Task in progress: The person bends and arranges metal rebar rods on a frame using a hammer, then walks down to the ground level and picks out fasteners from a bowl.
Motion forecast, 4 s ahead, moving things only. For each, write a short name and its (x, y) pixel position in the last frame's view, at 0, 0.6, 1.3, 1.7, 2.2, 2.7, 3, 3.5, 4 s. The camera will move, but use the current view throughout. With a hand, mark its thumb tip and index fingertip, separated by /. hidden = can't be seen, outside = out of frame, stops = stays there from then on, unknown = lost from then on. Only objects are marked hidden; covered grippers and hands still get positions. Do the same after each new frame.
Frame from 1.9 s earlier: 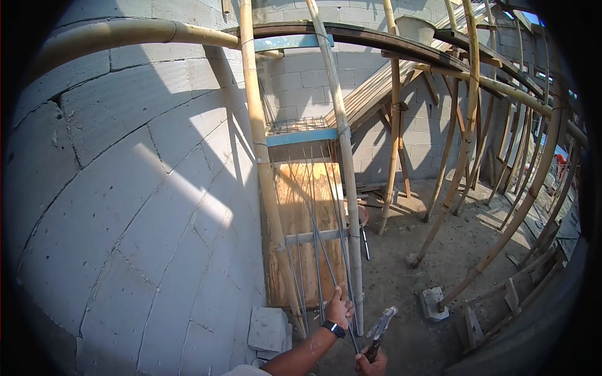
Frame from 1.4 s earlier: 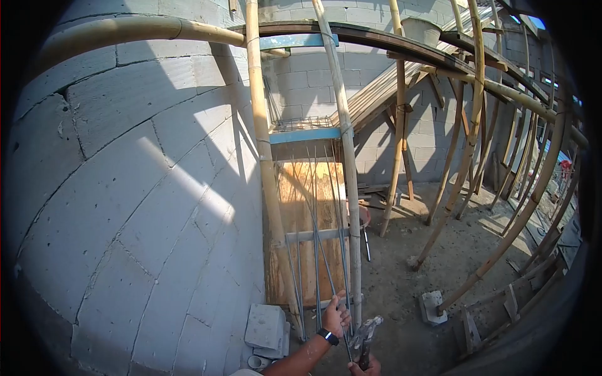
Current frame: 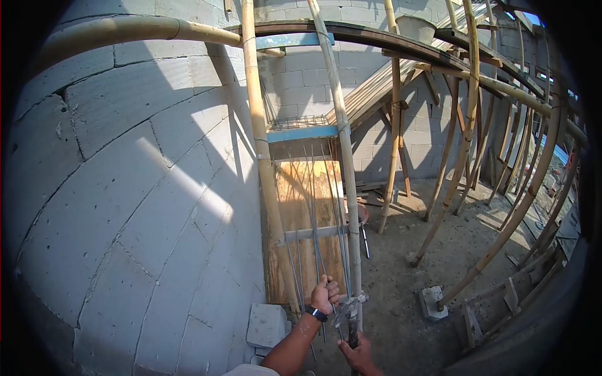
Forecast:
claw hammer: (353, 324) (351, 322) (348, 324) (358, 322) (378, 326) (362, 341) (340, 346) (340, 347) (335, 352)
steel rebar rod: (319, 254) (319, 251) (320, 253) (321, 254) (320, 256) (315, 262) (311, 271) (312, 286) (320, 290)
left hand: (324, 275)/(330, 280) (325, 275)/(331, 280) (326, 275)/(334, 277) (323, 273)/(333, 275) (320, 273)/(327, 276) (318, 270)/(323, 277) (310, 273)/(314, 281) (332, 323)/(335, 312) (319, 342)/(318, 327)
right hand: (339, 343)/(347, 343) (340, 340)/(346, 339) (341, 342)/(350, 341) (344, 340)/(354, 338) (376, 337)/(374, 343) (352, 344)/(352, 349) (329, 344)/(326, 348) (327, 343)/(326, 347) (324, 352)/(322, 352)

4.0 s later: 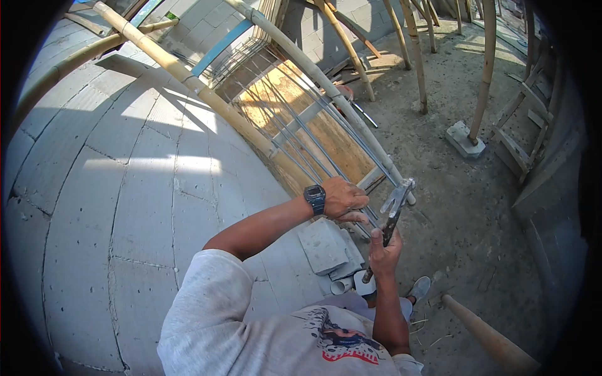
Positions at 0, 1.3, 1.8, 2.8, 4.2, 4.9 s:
claw hammer: (390, 223) (421, 272) (418, 268) (417, 271) (373, 243) (440, 304)
steel rebar rod: (325, 158) (323, 156) (316, 148) (311, 141) (300, 132) (296, 130)
left hand: (364, 220)/(352, 203) (365, 204)/(353, 189) (362, 197)/(348, 181) (356, 189)/(342, 171) (343, 183)/(329, 163) (338, 179)/(323, 162)
right hand: (378, 229)/(378, 232) (419, 282)/(405, 268) (409, 275)/(400, 261) (395, 278)/(391, 264) (357, 250)/(357, 243) (433, 314)/(423, 278)

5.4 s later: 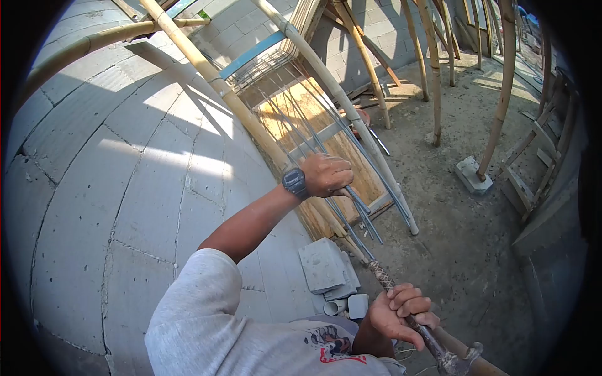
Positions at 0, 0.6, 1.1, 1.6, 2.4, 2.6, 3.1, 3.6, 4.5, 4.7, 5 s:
claw hammer: (425, 331) (359, 230) (354, 233) (348, 232) (430, 320) (350, 227) (344, 224) (340, 226) (324, 214) (361, 268) (325, 220)
steel rebar rod: (318, 146) (316, 144) (314, 144) (315, 143) (316, 145) (314, 142) (325, 156) stops
shorter steel rebar rod: hidden hidden hidden hidden hidden hidden (293, 146) (291, 145) (281, 150) stops
left hand: (353, 197)/(340, 180) (348, 199)/(336, 180) (345, 196)/(328, 180) (346, 194)/(330, 179) (342, 192)/(325, 178) (340, 189)/(326, 174) (336, 192)/(319, 179) (333, 179)/(317, 170) (327, 174)/(312, 172) (323, 177)/(309, 175) (320, 170)/(304, 171)
right hand: (415, 340)/(416, 304) (344, 242)/(350, 242) (342, 244)/(346, 243) (336, 244)/(344, 246) (417, 333)/(409, 296) (339, 243)/(341, 240) (335, 241)/(338, 236) (334, 241)/(336, 232) (319, 241)/(325, 239) (340, 267)/(334, 258) (319, 234)/(318, 234)

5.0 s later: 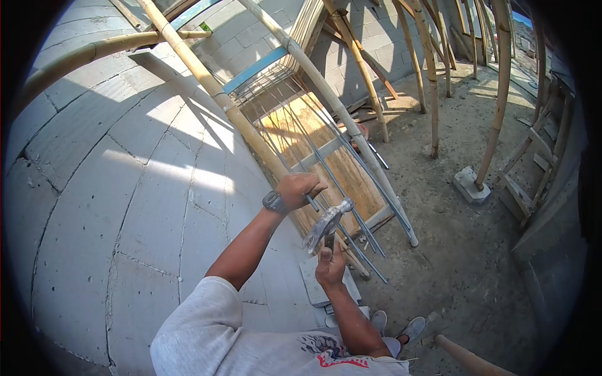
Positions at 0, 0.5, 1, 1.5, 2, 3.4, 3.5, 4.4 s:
claw hammer: (329, 235) (338, 258) (339, 263) (319, 218) (337, 243) (385, 253) (386, 248) (360, 269)
shorter steel rebar rod: (283, 165) (283, 164) (283, 162) (284, 162) (288, 175) stops
left hand: (324, 186)/(309, 187) (324, 182)/(311, 184) (322, 182)/(308, 185) (319, 178)/(307, 181) (313, 202)/(308, 186) (323, 218)/(343, 212) (328, 216)/(347, 213) (330, 209)/(321, 205)
right hand: (324, 248)/(322, 248) (315, 263)/(321, 258) (316, 246)/(318, 242) (311, 237)/(315, 234) (332, 258)/(334, 265) (372, 271)/(382, 277) (375, 264)/(384, 271) (359, 285)/(360, 285)

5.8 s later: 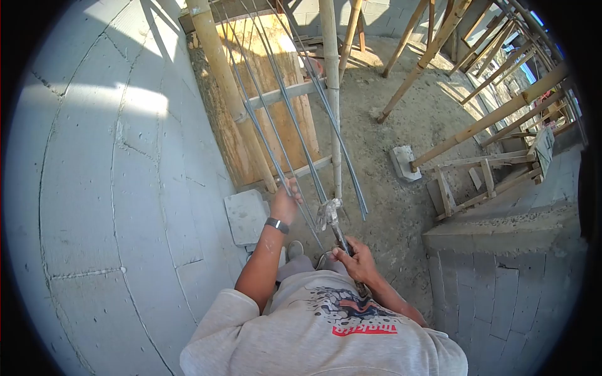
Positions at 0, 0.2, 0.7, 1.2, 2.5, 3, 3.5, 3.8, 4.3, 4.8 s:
claw hammer: (340, 240) (369, 225) (411, 221) (426, 193) (407, 160) hidden hidden hidden hidden hidden
long steel rebar rod: (273, 158) (268, 154) (260, 149) (262, 141) (255, 136) (267, 152) (267, 153) (267, 153) (267, 153) hidden
bamboo ladder with blue rungs: (268, 47) (268, 47) (268, 47) (268, 47) (268, 47) (268, 47) (268, 47) (268, 47) outside outside
left hand: (285, 178)/(295, 180) (274, 181)/(296, 182) (293, 204)/(300, 205) (308, 216)/(311, 218) (303, 220)/(300, 224) (307, 230)/(305, 235) (325, 280)/(328, 276) (350, 220)/(352, 217) (319, 132)/(321, 128) (305, 125)/(307, 121)
right hand: (335, 250)/(336, 247) (358, 230)/(360, 231) (399, 224)/(402, 229) (425, 206)/(429, 206) (368, 134)/(368, 135) (352, 38)/(344, 39) (322, 20)/(316, 20) (318, 23)/(313, 23) (319, 25)/(316, 24) (305, 33)/(299, 31)

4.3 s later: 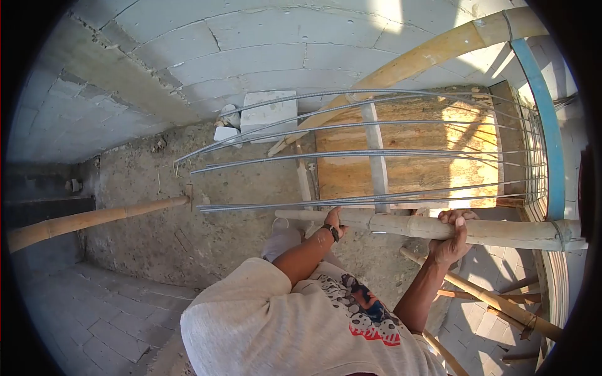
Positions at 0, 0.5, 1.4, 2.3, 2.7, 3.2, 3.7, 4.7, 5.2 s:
bamboo ladder with blue rungs: (547, 127) (543, 110) (546, 124) (506, 74) (552, 177) (552, 177) (552, 177) hidden hidden
left hand: (335, 202)/(342, 208) (343, 186)/(350, 191) (326, 198)/(332, 208) (347, 229)/(340, 231) (461, 259)/(464, 247) (466, 210)/(485, 193) (481, 214)/(495, 203) (471, 284)/(478, 274) (363, 369)/(368, 367)
right hand: (461, 219)/(464, 216) (452, 194)/(458, 187) (450, 193)/(452, 198) (409, 255)/(406, 255) (399, 298)/(395, 303) (398, 292)/(391, 297) (420, 287)/(413, 292) (402, 309)/(393, 310) (364, 372)/(359, 366)

